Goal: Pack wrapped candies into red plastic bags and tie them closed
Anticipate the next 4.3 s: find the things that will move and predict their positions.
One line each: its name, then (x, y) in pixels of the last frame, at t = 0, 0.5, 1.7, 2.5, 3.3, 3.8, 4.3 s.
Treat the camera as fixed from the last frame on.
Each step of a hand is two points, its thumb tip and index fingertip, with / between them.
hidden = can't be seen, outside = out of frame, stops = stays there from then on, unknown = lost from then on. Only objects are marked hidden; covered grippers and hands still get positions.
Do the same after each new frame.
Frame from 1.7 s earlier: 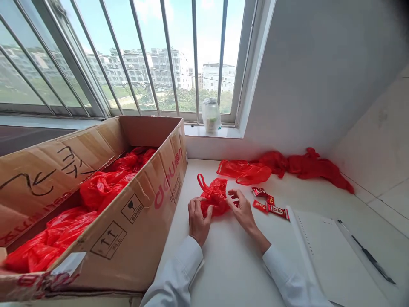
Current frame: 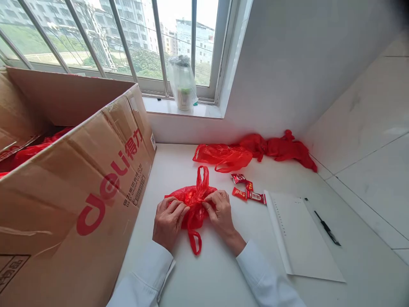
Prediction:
red plastic bag of candies: (193, 205) (191, 205) (202, 206) (196, 204) (202, 204) (203, 202) (211, 213)
left hand: (186, 207)/(187, 210) (193, 213)/(199, 202) (202, 212)/(204, 206) (183, 196)/(182, 200) (185, 193)/(181, 195) (194, 190)/(189, 195) (206, 258)/(200, 212)
right hand: (205, 201)/(204, 205) (205, 205)/(204, 206) (209, 203)/(210, 202) (221, 183)/(222, 188) (227, 182)/(228, 187) (227, 179)/(227, 179) (237, 178)/(239, 174)

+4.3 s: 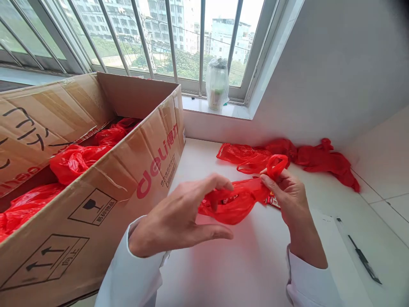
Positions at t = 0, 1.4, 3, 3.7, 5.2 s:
red plastic bag of candies: (235, 200) (224, 202) (221, 203) (223, 203) (218, 208)
right hand: (263, 175)/(264, 172) (238, 217)/(239, 180) (248, 206)/(241, 185) (244, 205)/(232, 198) (241, 215)/(233, 211)

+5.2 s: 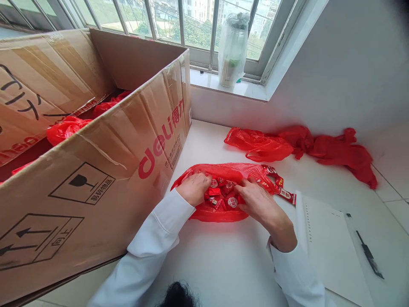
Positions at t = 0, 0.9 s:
right hand: (245, 201)/(237, 197) (250, 190)/(238, 191)

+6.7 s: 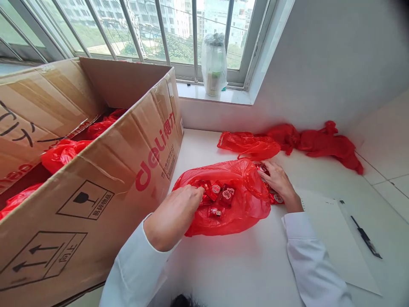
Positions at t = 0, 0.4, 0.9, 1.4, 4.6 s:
dark red and white wrapped candy: (263, 169) (264, 170) (219, 215) (216, 192) hidden
left hand: (191, 201)/(198, 210) (184, 191)/(197, 196) (191, 182)/(205, 172) (196, 206)/(204, 198) (194, 184)/(193, 194)
right hand: (260, 168)/(259, 164) (259, 171)/(262, 170) (215, 224)/(215, 219) (220, 204)/(221, 212) unknown

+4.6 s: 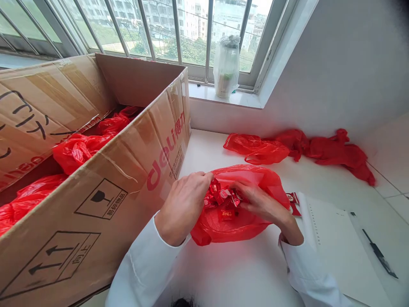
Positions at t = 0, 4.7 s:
red plastic bag of candies: (235, 205) (221, 201)

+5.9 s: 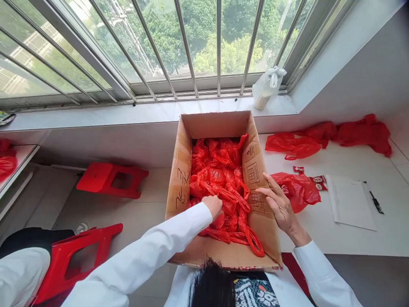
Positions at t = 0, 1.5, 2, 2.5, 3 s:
right hand: (269, 199)/(256, 192) (264, 197)/(252, 191) (264, 196)/(252, 190) stops

